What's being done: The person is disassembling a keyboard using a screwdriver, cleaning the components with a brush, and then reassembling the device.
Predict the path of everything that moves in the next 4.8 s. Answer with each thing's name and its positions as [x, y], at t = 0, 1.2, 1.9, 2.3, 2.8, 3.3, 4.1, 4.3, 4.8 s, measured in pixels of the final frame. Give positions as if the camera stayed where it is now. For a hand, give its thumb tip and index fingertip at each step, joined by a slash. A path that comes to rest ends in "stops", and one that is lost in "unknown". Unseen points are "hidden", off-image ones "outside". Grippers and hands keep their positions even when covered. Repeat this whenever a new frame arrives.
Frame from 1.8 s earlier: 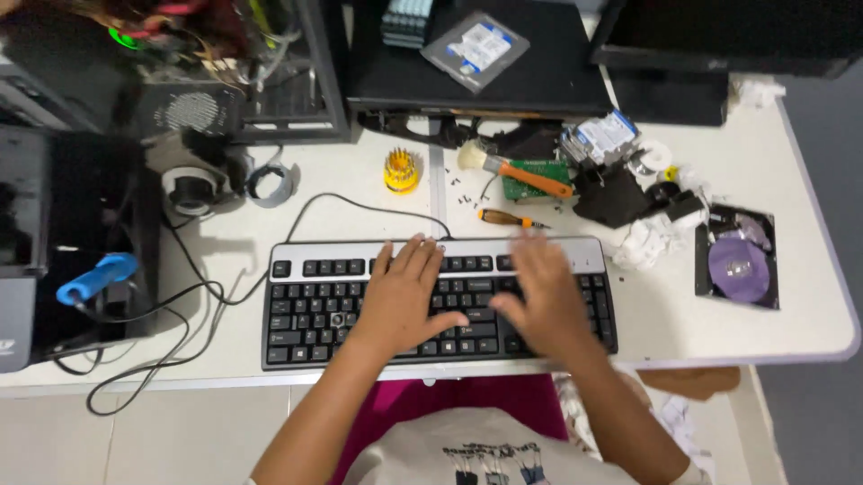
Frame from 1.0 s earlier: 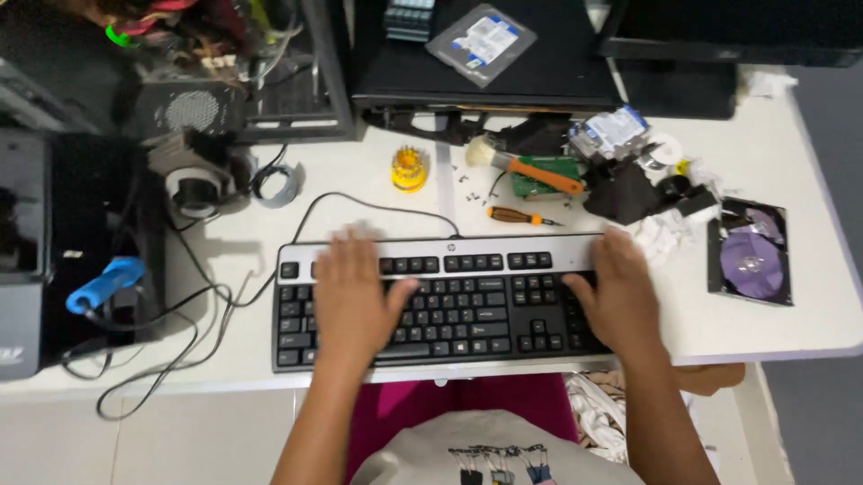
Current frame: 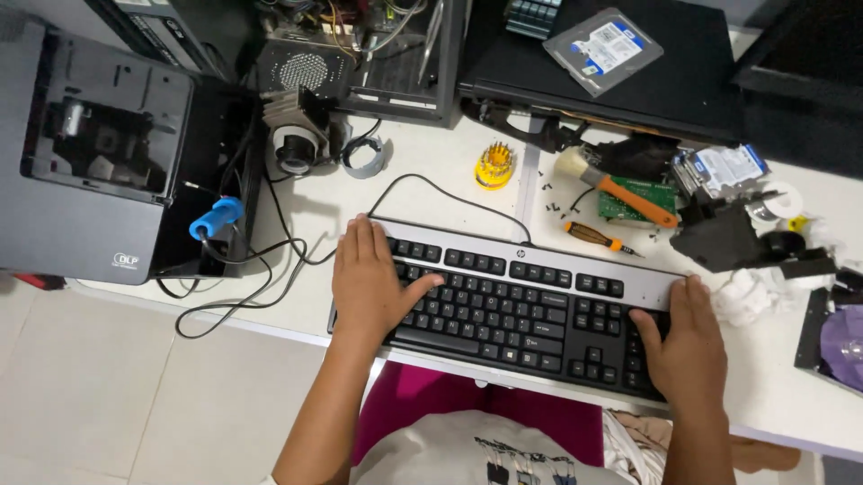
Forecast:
left hand: [442, 276]/[374, 222] [490, 368]/[507, 298] [517, 370]/[524, 280] [546, 368]/[544, 285] [590, 369]/[599, 290] [470, 312]/[456, 253] [428, 261]/[392, 230] [460, 265]/[431, 227] [532, 281]/[498, 238]
right hand: [641, 312]/[679, 282] [531, 376]/[551, 305] [514, 369]/[530, 303] [579, 328]/[607, 285] [576, 330]/[609, 275] [572, 333]/[593, 281] [590, 310]/[618, 261] [619, 302]/[640, 271] [624, 299]/[652, 275]

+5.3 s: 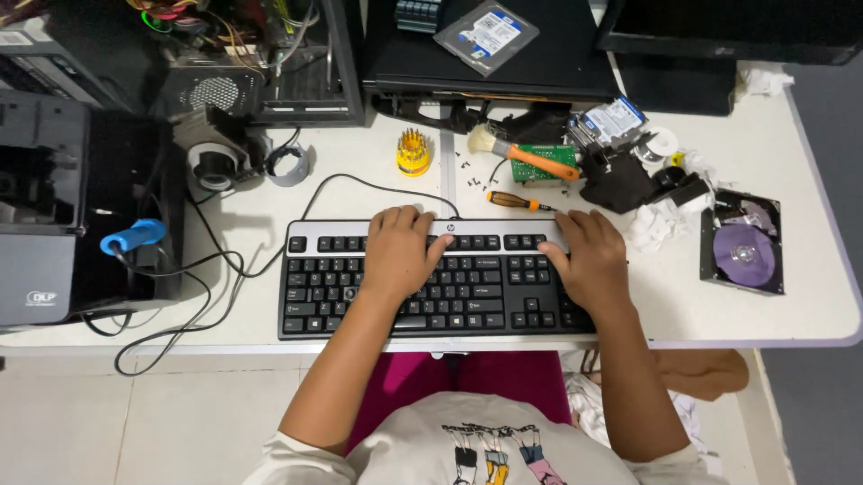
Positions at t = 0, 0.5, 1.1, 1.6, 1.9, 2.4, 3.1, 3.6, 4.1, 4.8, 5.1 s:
black and silver HP keyboard: [449, 278] [449, 278] [449, 278] [446, 283] [444, 280] [455, 251] [468, 260] [494, 278] [491, 274] [491, 262] [481, 268]
left hand: [448, 238]/[429, 217] [438, 232]/[426, 220] [453, 244]/[429, 219] [317, 222]/[305, 219] [321, 219]/[293, 228] [275, 217]/[243, 193] [241, 264]/[264, 248] [261, 286]/[291, 254] [256, 270]/[286, 252] [372, 269]/[368, 238] [468, 281]/[454, 248]
right hand: [540, 243]/[560, 217] [544, 239]/[559, 218] [528, 247]/[556, 217] [564, 232]/[576, 212] [572, 228]/[591, 208] [648, 220]/[664, 191] [685, 259]/[648, 247] [712, 291]/[659, 263] [702, 288]/[658, 269] [627, 261]/[630, 250] [535, 278]/[542, 249]

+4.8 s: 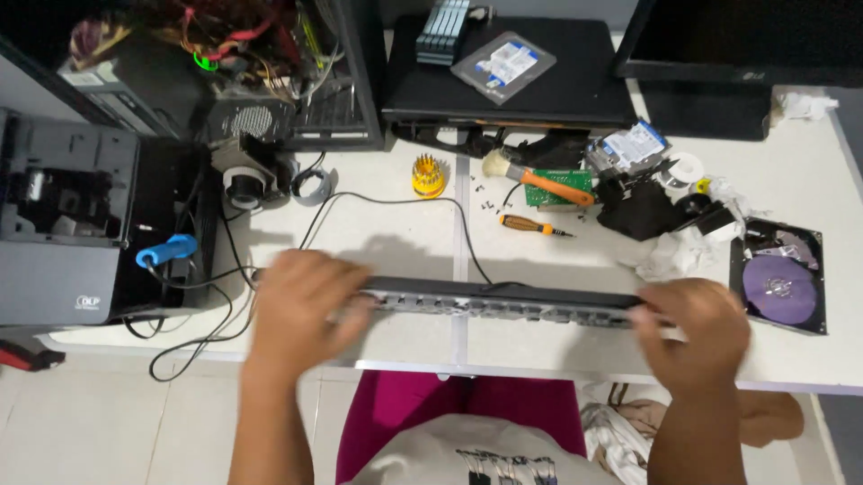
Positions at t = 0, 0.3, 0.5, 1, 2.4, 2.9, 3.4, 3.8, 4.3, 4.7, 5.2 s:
black and silver HP keyboard: [488, 302] [478, 306] [477, 302] [477, 300] [473, 304] [470, 310] [465, 307] [463, 305] [466, 305] [455, 301] [455, 301]
left hand: [373, 302]/[370, 272] [467, 317]/[455, 284] [478, 319]/[452, 295] [472, 316]/[449, 291] [298, 290]/[300, 280] [298, 299]/[299, 283] [311, 275]/[298, 262] [335, 248]/[325, 238] [346, 249]/[330, 246] [474, 329]/[451, 263] [479, 372]/[458, 268]
right hand: [632, 305]/[637, 294] [534, 319]/[543, 289] [504, 315]/[516, 287] [504, 316]/[515, 287] [673, 306]/[671, 280] [514, 302]/[519, 283] [491, 290]/[519, 272] [484, 257]/[497, 248] [488, 266]/[491, 248] [516, 242]/[512, 218] [513, 240]/[524, 208]

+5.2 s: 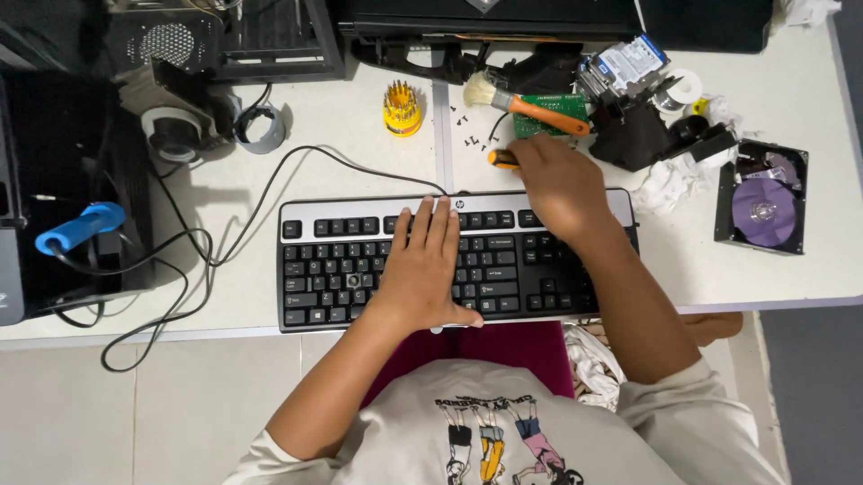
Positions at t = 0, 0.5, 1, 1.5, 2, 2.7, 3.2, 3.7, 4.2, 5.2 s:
orange and black screwdriver: [519, 160] [540, 209] [538, 213] [541, 200] [521, 204] [564, 184] [534, 149] stops
left hand: [485, 328]/[453, 217] [484, 326]/[466, 219] [492, 319]/[482, 235] [495, 320]/[482, 233] [497, 322]/[482, 234] [463, 335]/[461, 253] [460, 343]/[460, 253] [462, 338]/[461, 248] [435, 303]/[400, 231] [431, 300]/[384, 229]
right hand: [511, 181]/[520, 142] [528, 219]/[543, 196] [529, 219]/[540, 206] [528, 206]/[537, 194] [509, 211]/[514, 196] [576, 188]/[563, 170] [471, 310]/[476, 246] [467, 310]/[473, 243] [505, 270]/[521, 218] [504, 262]/[515, 218]

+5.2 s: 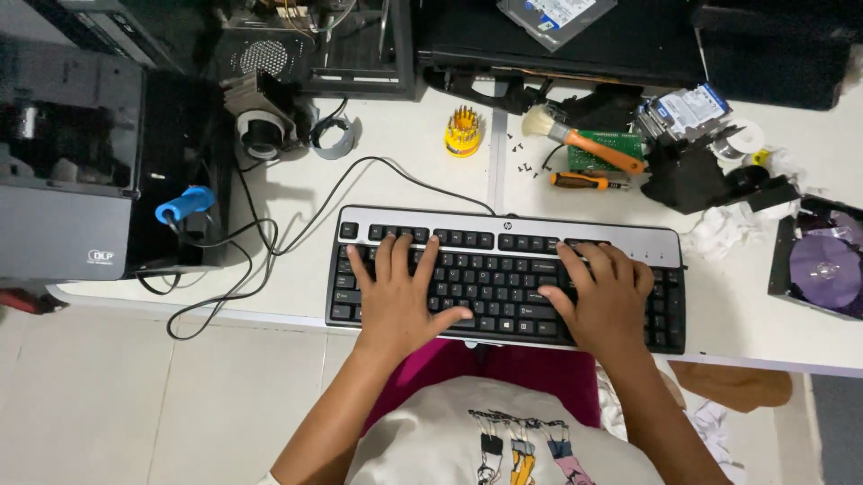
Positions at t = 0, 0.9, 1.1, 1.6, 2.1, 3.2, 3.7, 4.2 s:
left hand: [468, 314]/[433, 240] [461, 295]/[423, 241] [468, 293]/[431, 230] [500, 282]/[488, 234] [515, 285]/[501, 244] [383, 432]/[387, 425] [392, 448]/[411, 432] [351, 413]/[403, 406]
right hand: [544, 287]/[559, 245] [537, 289]/[562, 248] [516, 294]/[540, 240] [505, 281]/[520, 243] [500, 281]/[519, 246] [582, 408]/[537, 353] [623, 482]/[592, 401] [671, 446]/[625, 403]

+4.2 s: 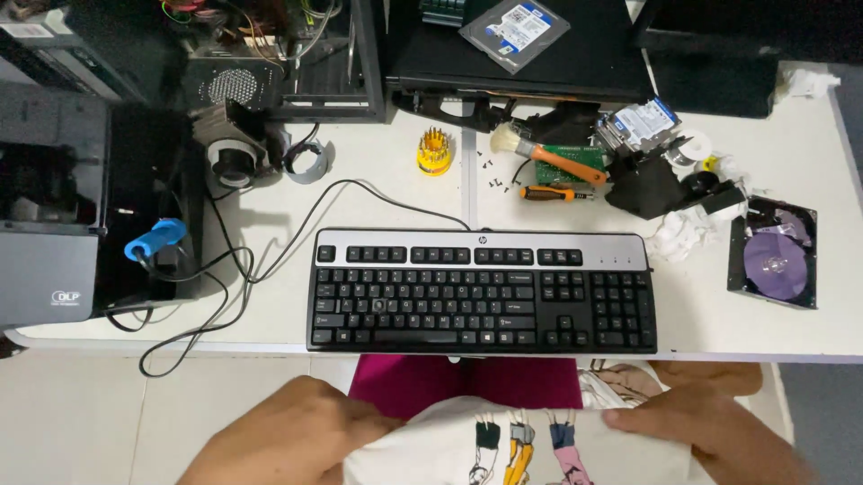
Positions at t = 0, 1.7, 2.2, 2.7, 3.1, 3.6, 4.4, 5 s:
orange-handled brush: [549, 158] [549, 158] [549, 158] [549, 158] [549, 158] [549, 158] [549, 158] [428, 183]

